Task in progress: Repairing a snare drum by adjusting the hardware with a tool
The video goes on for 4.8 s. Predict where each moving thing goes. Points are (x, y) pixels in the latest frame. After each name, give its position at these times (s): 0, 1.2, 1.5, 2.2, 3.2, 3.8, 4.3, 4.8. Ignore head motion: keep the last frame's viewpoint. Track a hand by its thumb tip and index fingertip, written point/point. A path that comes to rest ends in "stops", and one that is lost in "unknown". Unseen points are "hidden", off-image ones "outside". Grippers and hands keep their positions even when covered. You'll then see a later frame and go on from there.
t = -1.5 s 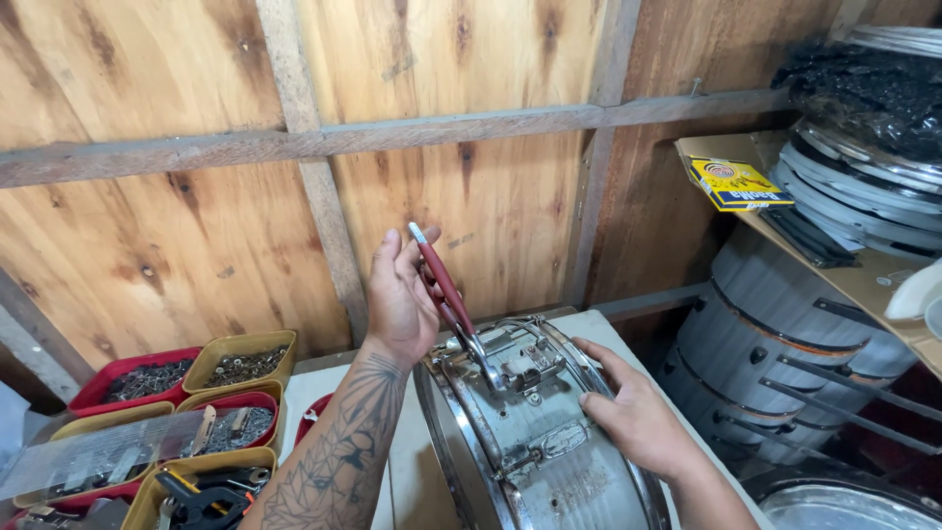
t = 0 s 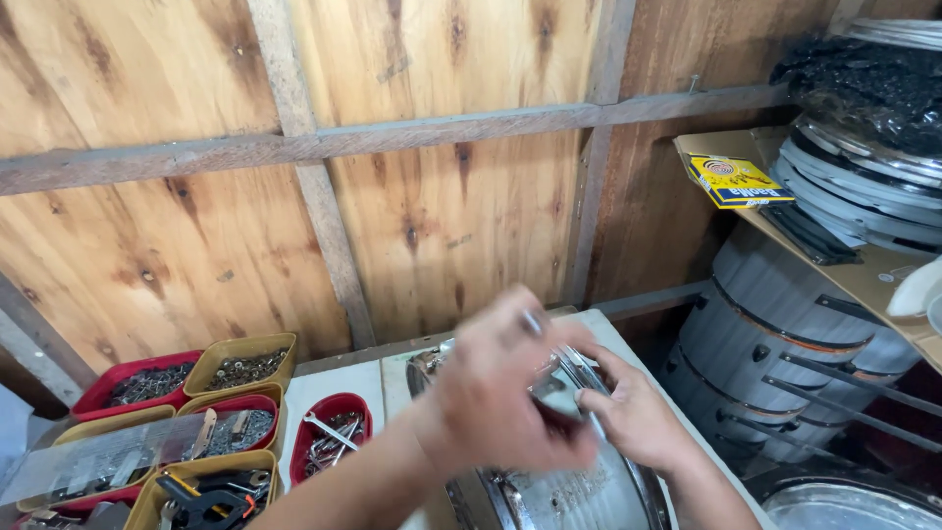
red-handled pliers: (542, 386) (566, 478) (540, 437) (459, 316) (459, 323) (572, 476) (572, 500) hidden
left hand: (589, 410)/(593, 346) outside/(624, 427) (583, 514)/(537, 323) (429, 236)/(442, 246) (456, 271)/(444, 255) (611, 477)/(622, 481) (597, 508)/(578, 505) (328, 427)/(318, 417)
right hand: (576, 393)/(570, 345) (581, 399)/(576, 347) (590, 405)/(575, 347) (589, 403)/(573, 347) (590, 406)/(573, 350) (591, 404)/(573, 348) (590, 403)/(573, 348) (580, 407)/(588, 359)

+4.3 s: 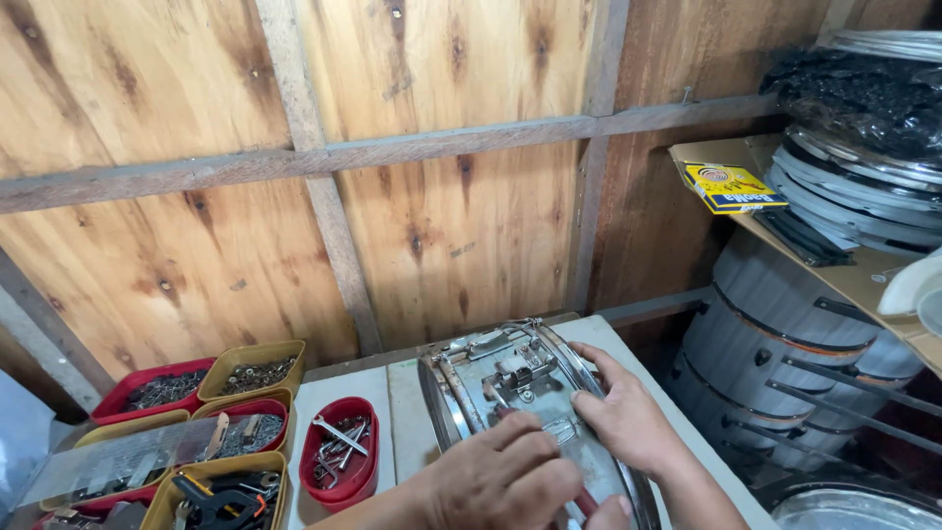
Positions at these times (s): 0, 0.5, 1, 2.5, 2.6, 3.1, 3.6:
red-handled pliers: (559, 478) hidden hidden (395, 523) stops
silver snare drum: (533, 434) (526, 437) (505, 438) (490, 419) stops
left hand: (580, 482)/(563, 481) (334, 420)/(325, 411) (412, 526)/(403, 525) (432, 401)/(425, 372) (428, 403)/(425, 373) stops
right hand: (582, 395)/(567, 344) (572, 398)/(582, 355) (555, 402)/(592, 361) (588, 432)/(577, 408) (587, 445)/(581, 417) (577, 496)/(577, 462) outside

